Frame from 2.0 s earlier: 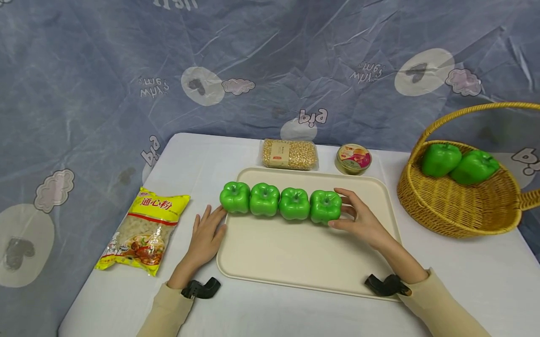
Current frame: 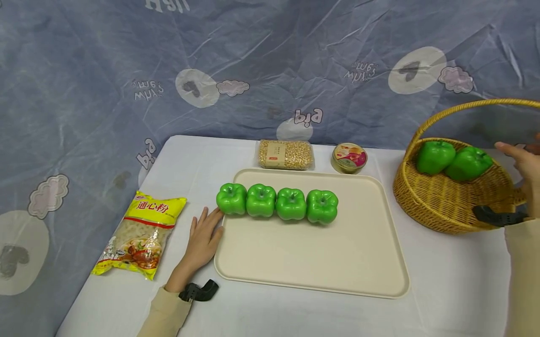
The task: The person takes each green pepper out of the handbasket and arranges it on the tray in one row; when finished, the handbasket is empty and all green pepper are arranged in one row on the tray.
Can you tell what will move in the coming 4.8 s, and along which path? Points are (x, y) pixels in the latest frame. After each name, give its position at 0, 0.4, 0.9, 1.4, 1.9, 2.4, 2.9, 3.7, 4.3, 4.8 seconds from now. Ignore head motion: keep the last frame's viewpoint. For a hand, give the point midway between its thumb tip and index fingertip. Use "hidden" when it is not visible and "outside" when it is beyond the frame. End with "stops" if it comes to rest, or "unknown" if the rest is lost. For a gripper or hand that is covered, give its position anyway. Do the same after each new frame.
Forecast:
green bell pepper: (469, 164) (469, 164) (469, 164) (468, 164) (468, 164) (472, 164) (483, 165) (479, 175) (391, 200) (360, 211)

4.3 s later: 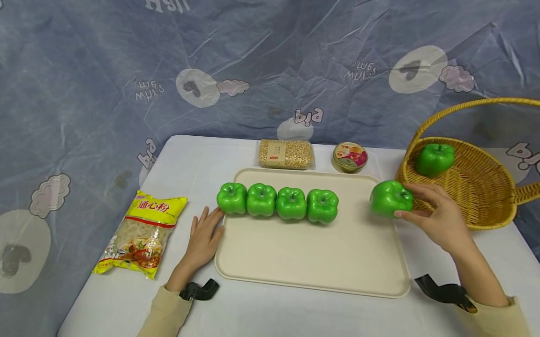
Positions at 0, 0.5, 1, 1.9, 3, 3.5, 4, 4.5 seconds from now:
green bell pepper: (391, 199) (360, 211) (356, 209) stops
right hand: (409, 200) (373, 209) (367, 209) (366, 207) (484, 153) (476, 147) (457, 148) (452, 150)

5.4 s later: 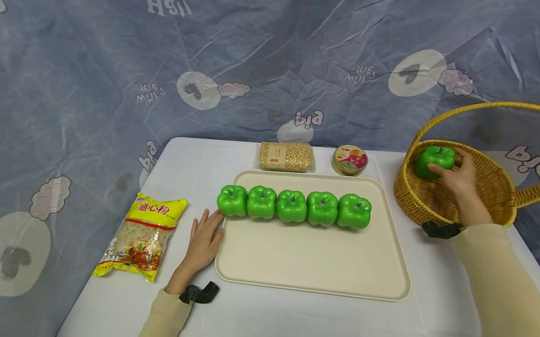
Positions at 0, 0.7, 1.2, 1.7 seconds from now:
green bell pepper: (435, 162) (440, 163) (453, 179) hidden
right hand: (449, 154) (456, 158) (472, 178) unknown

